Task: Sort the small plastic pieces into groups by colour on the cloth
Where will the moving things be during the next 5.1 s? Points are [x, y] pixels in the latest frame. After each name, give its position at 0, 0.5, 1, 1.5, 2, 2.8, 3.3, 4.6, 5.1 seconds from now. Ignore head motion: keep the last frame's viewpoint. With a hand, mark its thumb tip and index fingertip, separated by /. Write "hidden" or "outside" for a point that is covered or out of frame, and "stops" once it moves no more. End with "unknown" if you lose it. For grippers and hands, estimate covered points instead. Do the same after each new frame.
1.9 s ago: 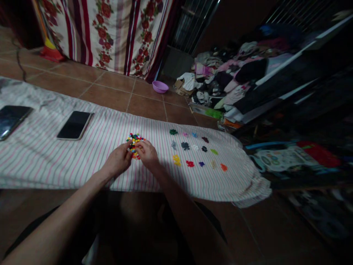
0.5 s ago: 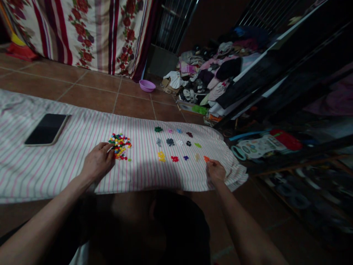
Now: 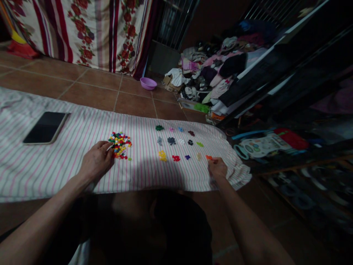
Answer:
small red plastic piece: [126, 158] [126, 158] [126, 158] [125, 156] [129, 153] [174, 156] [174, 156] hidden hidden
left hand: [112, 149]/[113, 145] [110, 149]/[112, 146] [115, 155]/[114, 148] [113, 156]/[115, 150] [113, 155]/[114, 150] [113, 155]/[114, 150] [113, 155]/[113, 150] [111, 155]/[114, 152] [111, 155]/[114, 153]

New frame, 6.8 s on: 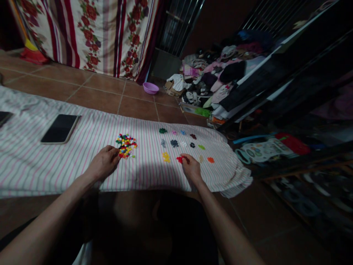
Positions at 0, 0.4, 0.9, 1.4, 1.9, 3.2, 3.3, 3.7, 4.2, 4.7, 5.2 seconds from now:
small dark green plastic piece: hidden hidden hidden hidden hidden [140, 150] [145, 149] [163, 144] [168, 132] [166, 130] hidden
right hand: [184, 159]/[180, 156] [185, 161]/[180, 154] [185, 157]/[180, 153] [143, 158]/[138, 155] [132, 157]/[128, 153] [142, 153]/[138, 152] [147, 152]/[143, 151] [165, 146]/[162, 144] [170, 133]/[168, 132] [168, 130]/[167, 129] [152, 134]/[149, 133]

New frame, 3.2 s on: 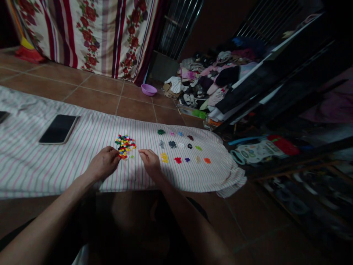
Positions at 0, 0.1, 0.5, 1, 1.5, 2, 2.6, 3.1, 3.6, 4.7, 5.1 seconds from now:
small dark green plastic piece: [140, 151] [144, 150] [161, 145] [167, 133] [164, 131] hidden hidden hidden hidden hidden hidden
small yellow plastic piece: hidden hidden hidden hidden hidden hidden [128, 149] [132, 148] [157, 148] [162, 156] hidden
right hand: [141, 154]/[137, 152] [146, 153]/[142, 151] [164, 147]/[160, 145] [168, 134]/[166, 133] [167, 131]/[165, 130] [151, 135]/[148, 134] [130, 150]/[127, 151] [134, 150]/[130, 150] [159, 149]/[156, 149] [162, 157]/[158, 156] [160, 154]/[156, 154]

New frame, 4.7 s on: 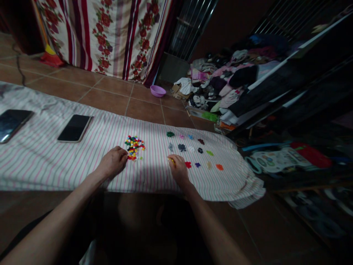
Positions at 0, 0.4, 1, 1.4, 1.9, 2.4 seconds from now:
small yellow plastic piece: hidden hidden hidden hidden [144, 150] [172, 159]
right hand: [171, 160]/[167, 159] [169, 157]/[165, 157] [149, 156]/[144, 153] [144, 150]/[141, 149] [145, 152]/[142, 151] [175, 159]/[170, 157]

